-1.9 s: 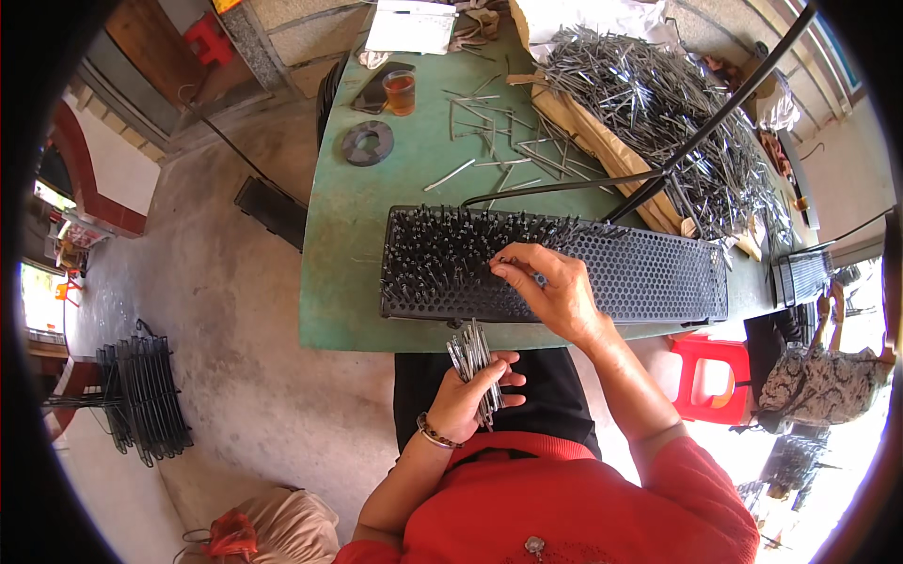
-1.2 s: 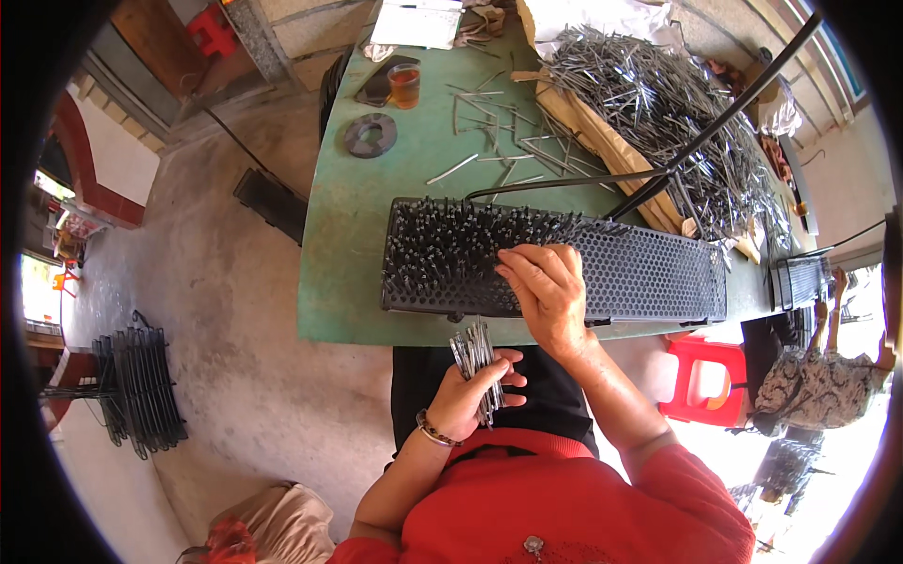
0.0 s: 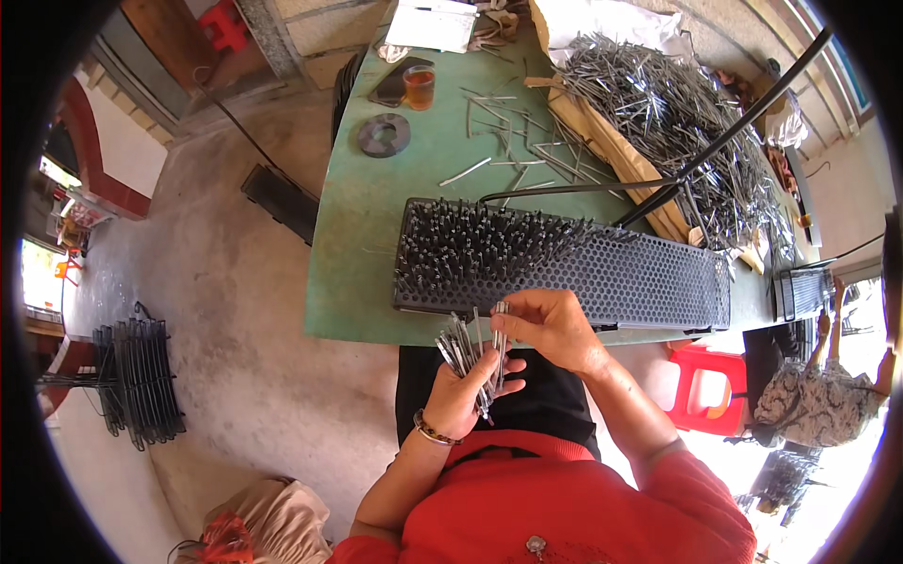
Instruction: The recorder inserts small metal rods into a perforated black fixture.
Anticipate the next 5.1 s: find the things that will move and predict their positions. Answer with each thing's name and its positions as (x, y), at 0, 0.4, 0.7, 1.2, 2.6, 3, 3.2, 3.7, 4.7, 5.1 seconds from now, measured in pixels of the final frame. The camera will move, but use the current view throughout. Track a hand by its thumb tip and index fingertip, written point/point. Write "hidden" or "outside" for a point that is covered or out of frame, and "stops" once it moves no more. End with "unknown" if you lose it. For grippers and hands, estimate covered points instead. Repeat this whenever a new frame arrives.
small pinch of metal rods: (499, 338) (509, 265) (507, 258) (494, 257) hidden hidden hidden hidden hidden hidden
left hand: (490, 354)/(503, 342) (475, 347)/(491, 343) (482, 351)/(498, 348) (484, 352)/(498, 349) (493, 357)/(508, 355) (495, 357)/(509, 356) (496, 357)/(509, 357) (496, 360)/(509, 357) (500, 369)/(520, 363) (493, 375)/(515, 363)
right hand: (499, 320)/(498, 314) (511, 260)/(515, 245) (507, 266)/(510, 247) (497, 275)/(498, 250) (491, 291)/(483, 270) (498, 281)/(490, 259) (511, 282)/(504, 260) (508, 291)/(494, 271) (495, 328)/(496, 306) (488, 335)/(488, 335)

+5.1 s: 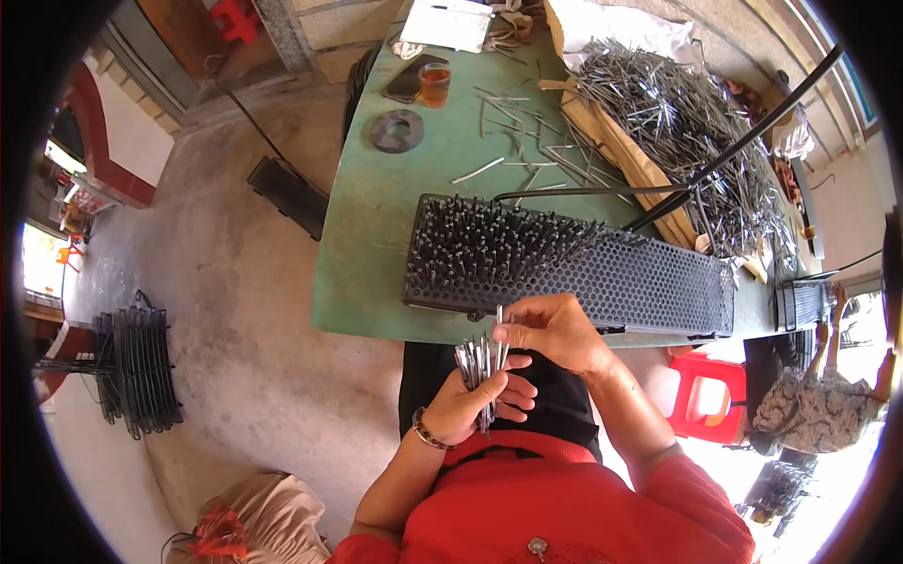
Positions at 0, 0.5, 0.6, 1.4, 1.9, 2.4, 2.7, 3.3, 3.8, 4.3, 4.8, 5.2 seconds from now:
bundle of thin metal rods: (478, 374) (352, 298) (370, 294) (443, 372) (474, 384) (477, 385) (478, 387) (482, 360) (479, 367) (488, 376) (488, 370) (483, 370)
small pinch of metal rods: (499, 336) (494, 260) (494, 259) hidden hidden hidden hidden hidden hidden hidden hidden hidden
small pinch of metal rods: hidden hidden hidden hidden hidden hidden hidden (516, 339) (529, 272) (513, 265) (511, 263) hidden
left hand: (502, 373)/(523, 362) (374, 282)/(381, 279) (383, 281)/(386, 278) (465, 374)/(479, 367) (486, 380)/(502, 376) (491, 381)/(507, 373) (493, 383)/(509, 371) (502, 360)/(519, 356) (498, 363)/(520, 362) (505, 371)/(524, 368) (506, 365)/(522, 358) (501, 362)/(520, 360)
right hand: (499, 332)/(498, 333) (494, 272)/(501, 253) (494, 271)/(500, 253) (484, 289)/(478, 263) (491, 286)/(482, 263) (486, 277)/(487, 262) (499, 297)/(498, 275) (514, 331)/(518, 319) (529, 281)/(535, 267) (512, 275)/(517, 257) (509, 275)/(512, 258) (502, 286)/(502, 266)

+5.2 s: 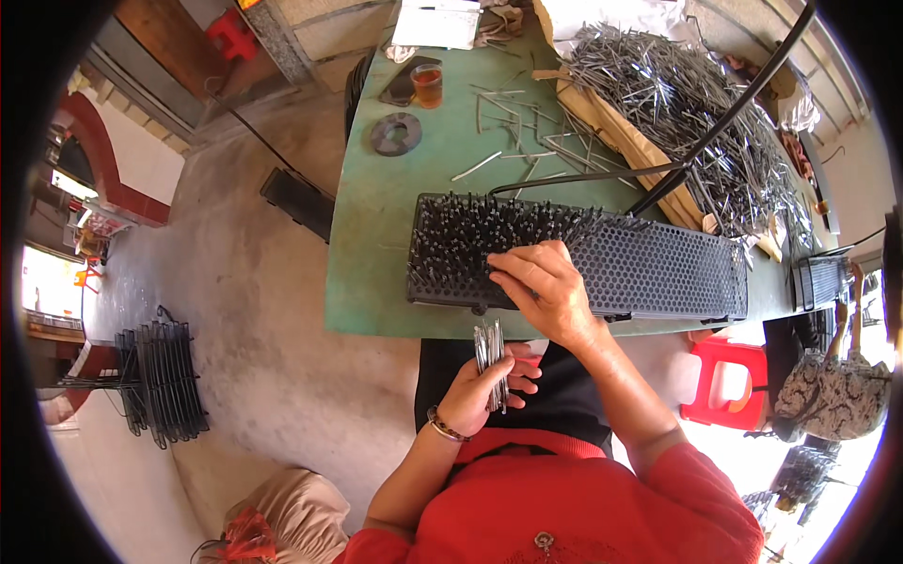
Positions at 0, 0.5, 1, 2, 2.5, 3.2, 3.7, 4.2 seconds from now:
bundle of thin metal rods: (491, 362) (495, 364) (486, 369) (452, 362) (460, 362) (465, 362) (468, 362) (481, 371)
small pinch of metal rods: hidden hidden (498, 345) (487, 271) (479, 266) (475, 271) hidden hidden
left hand: (507, 354)/(528, 351) (511, 358)/(531, 350) (505, 361)/(528, 354) (470, 358)/(480, 348) (477, 360)/(485, 347) unknown
right hand: (502, 278)/(500, 258) (512, 277)/(512, 258) (497, 342)/(503, 327) (499, 267)/(500, 254) (481, 273)/(482, 257) (478, 277)/(480, 260) (475, 282)/(472, 259) (487, 341)/(491, 322)

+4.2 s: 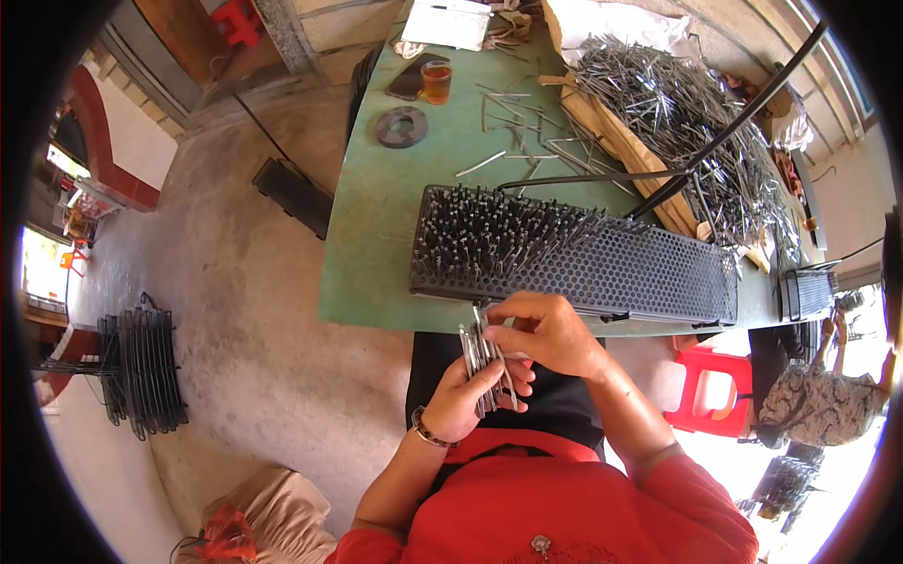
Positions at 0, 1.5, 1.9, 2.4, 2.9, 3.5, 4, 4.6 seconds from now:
small pinch of metal rods: hidden hidden hidden (508, 333) (547, 291) (551, 258) (544, 260) (547, 263)
left hand: (494, 361)/(514, 355) (503, 359)/(526, 352) (504, 361)/(527, 353) (511, 358)/(539, 356) (508, 345)/(530, 337) (513, 352)/(534, 350) (512, 355)/(533, 350) (518, 357)/(538, 354)
right hand: (491, 334)/(493, 316) (491, 268)/(495, 247) (488, 281)/(486, 260) (503, 332)/(508, 327) (560, 273)/(558, 276) (560, 258)/(563, 246) (545, 269)/(548, 251) (548, 270)/(553, 252)

